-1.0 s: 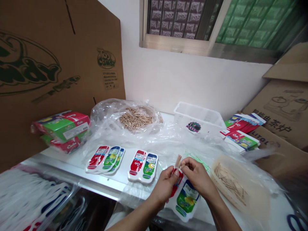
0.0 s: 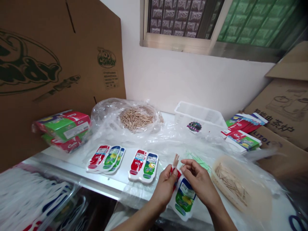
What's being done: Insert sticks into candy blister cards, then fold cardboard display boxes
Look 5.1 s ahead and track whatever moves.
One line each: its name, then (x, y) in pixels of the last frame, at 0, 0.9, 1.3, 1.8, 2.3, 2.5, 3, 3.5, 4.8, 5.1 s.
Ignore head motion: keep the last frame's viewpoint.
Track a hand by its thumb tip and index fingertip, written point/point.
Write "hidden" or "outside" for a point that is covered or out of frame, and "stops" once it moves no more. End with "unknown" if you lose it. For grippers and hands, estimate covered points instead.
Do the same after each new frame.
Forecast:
red and green twin-bottle candy pouch: (181, 194) (183, 200) (183, 201) (183, 200) (174, 174) (170, 170) (118, 159) (107, 155) stops
red and green twin-bottle candy pouch: (144, 165) (144, 165) (144, 165) (144, 165) (144, 165) (144, 165) (144, 165) (144, 165) (179, 211) (178, 215)
left hand: (179, 168)/(183, 170) (181, 172)/(185, 174) (182, 172)/(185, 176) (181, 172)/(183, 178) (170, 172)/(173, 164) (168, 174)/(166, 161) (119, 152)/(120, 142) (136, 158)/(130, 154) (186, 203)/(184, 206) (183, 207)/(184, 211)
right hand: (182, 166)/(181, 162) (182, 167)/(182, 171) (182, 164)/(179, 166) (185, 167)/(182, 164) (184, 171)/(181, 163) (180, 171)/(174, 165) (170, 163)/(169, 157) (157, 177)/(156, 177) (202, 179)/(197, 178) (197, 174)/(196, 175)

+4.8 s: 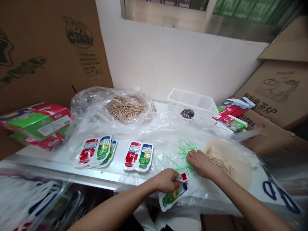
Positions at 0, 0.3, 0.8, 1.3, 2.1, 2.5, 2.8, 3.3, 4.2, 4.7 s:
red and green twin-bottle candy pouch: (173, 193) (173, 197) (174, 200) (173, 201) (179, 137) (178, 136) (176, 136) (169, 131) (173, 151) (171, 153)
small bunch of green sticks: (187, 153) (187, 153) (184, 150) (167, 157) (181, 152) (192, 147) (189, 148) (185, 146) (187, 149) (184, 151)
left hand: (180, 186)/(178, 188) (177, 190)/(178, 192) (178, 192)/(179, 194) (178, 195)/(178, 195) (178, 136)/(181, 134) unknown
right hand: (194, 163)/(190, 163) (190, 159)/(188, 159) (187, 152)/(185, 152) (170, 161)/(172, 159) (178, 154)/(176, 154) (196, 142)/(194, 144) (190, 143)/(184, 142) (189, 152)/(184, 151) (188, 154)/(187, 158) (185, 156)/(184, 159)

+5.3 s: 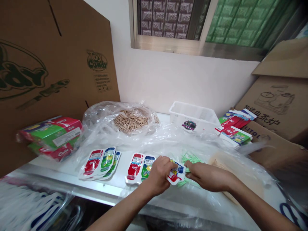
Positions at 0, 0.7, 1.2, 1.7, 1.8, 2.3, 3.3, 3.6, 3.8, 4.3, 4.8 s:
red and green twin-bottle candy pouch: (175, 173) (171, 179) (171, 179) (172, 183) (172, 183) (172, 183) (173, 183) (175, 182) (171, 172) (171, 169) (177, 173)
small bunch of green sticks: (185, 166) (179, 161) (176, 162) (177, 163) (177, 163) (177, 163) (179, 165) (181, 165) hidden hidden hidden
left hand: (175, 174)/(178, 170) (178, 169)/(178, 176) (178, 169)/(176, 176) (178, 170)/(177, 177) (178, 171)/(177, 178) (179, 171)/(178, 177) (179, 172)/(178, 180) (181, 173)/(181, 178) (178, 171)/(178, 164) (174, 160)/(173, 163) (179, 161)/(179, 161)
right hand: (188, 176)/(187, 176) (180, 163)/(185, 174) (180, 164)/(179, 165) (181, 165)/(181, 164) (180, 164)/(179, 164) (181, 163)/(182, 161) (184, 167)/(185, 171) (185, 166)/(185, 170) (207, 162)/(205, 163) (236, 185)/(233, 183) (211, 164)/(215, 169)

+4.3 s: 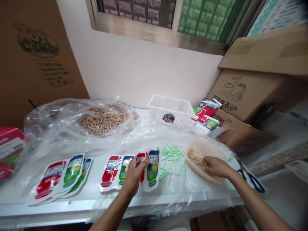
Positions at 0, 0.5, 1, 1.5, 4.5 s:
red and green twin-bottle candy pouch: (147, 169) (153, 171) (156, 168) (154, 162) (157, 173)
left hand: (149, 159)/(150, 162) (155, 159)/(156, 159) (159, 160)/(157, 167) (157, 157)/(158, 162) (151, 177)/(160, 166)
right hand: (208, 167)/(206, 166) (188, 153)/(192, 156) (196, 160)/(199, 158) (199, 159)/(199, 160) unknown

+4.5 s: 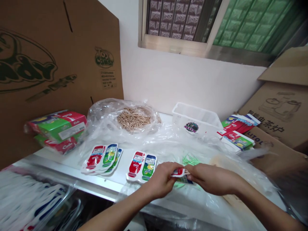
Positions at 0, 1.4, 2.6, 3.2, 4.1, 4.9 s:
red and green twin-bottle candy pouch: (182, 175) (177, 189) (179, 194) (179, 195) (179, 198) (177, 188)
small bunch of brown sticks: hidden (177, 160) (177, 161) (177, 163) (177, 166) (179, 168)
left hand: (176, 178)/(185, 170) (179, 171)/(178, 176) (179, 174)/(183, 178) (179, 175)/(185, 179) (179, 178)/(184, 181) (179, 183)/(178, 183)

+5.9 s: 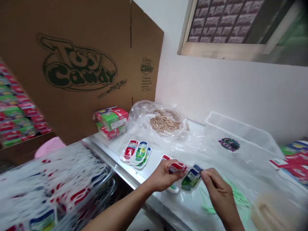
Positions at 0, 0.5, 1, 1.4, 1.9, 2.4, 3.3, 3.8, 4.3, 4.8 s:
red and green twin-bottle candy pouch: (185, 175) (136, 151) (131, 146) stops
red and green twin-bottle candy pouch: (167, 168) (167, 168) (167, 168) (174, 171) (172, 167) (194, 187) (199, 192) (196, 169) (214, 166) (221, 163)
small bunch of green sticks: hidden hidden hidden hidden hidden hidden (221, 182) (234, 178) (231, 182) (229, 179)
left hand: (185, 176)/(185, 172) (136, 146)/(135, 134) (162, 163)/(158, 165) (166, 160)/(166, 167) (166, 159)/(170, 160) (199, 187)/(200, 183) (209, 194)/(205, 191) (202, 163)/(199, 167) (213, 160)/(214, 167) (222, 156)/(220, 161)
right hand: (201, 175)/(199, 178) (154, 149)/(152, 149) (180, 171)/(179, 176) (185, 169)/(185, 166) (185, 167)/(185, 164) (201, 181)/(199, 188) (227, 187)/(221, 183) (236, 170)/(229, 173) (232, 178)/(222, 173) (226, 183)/(222, 184)

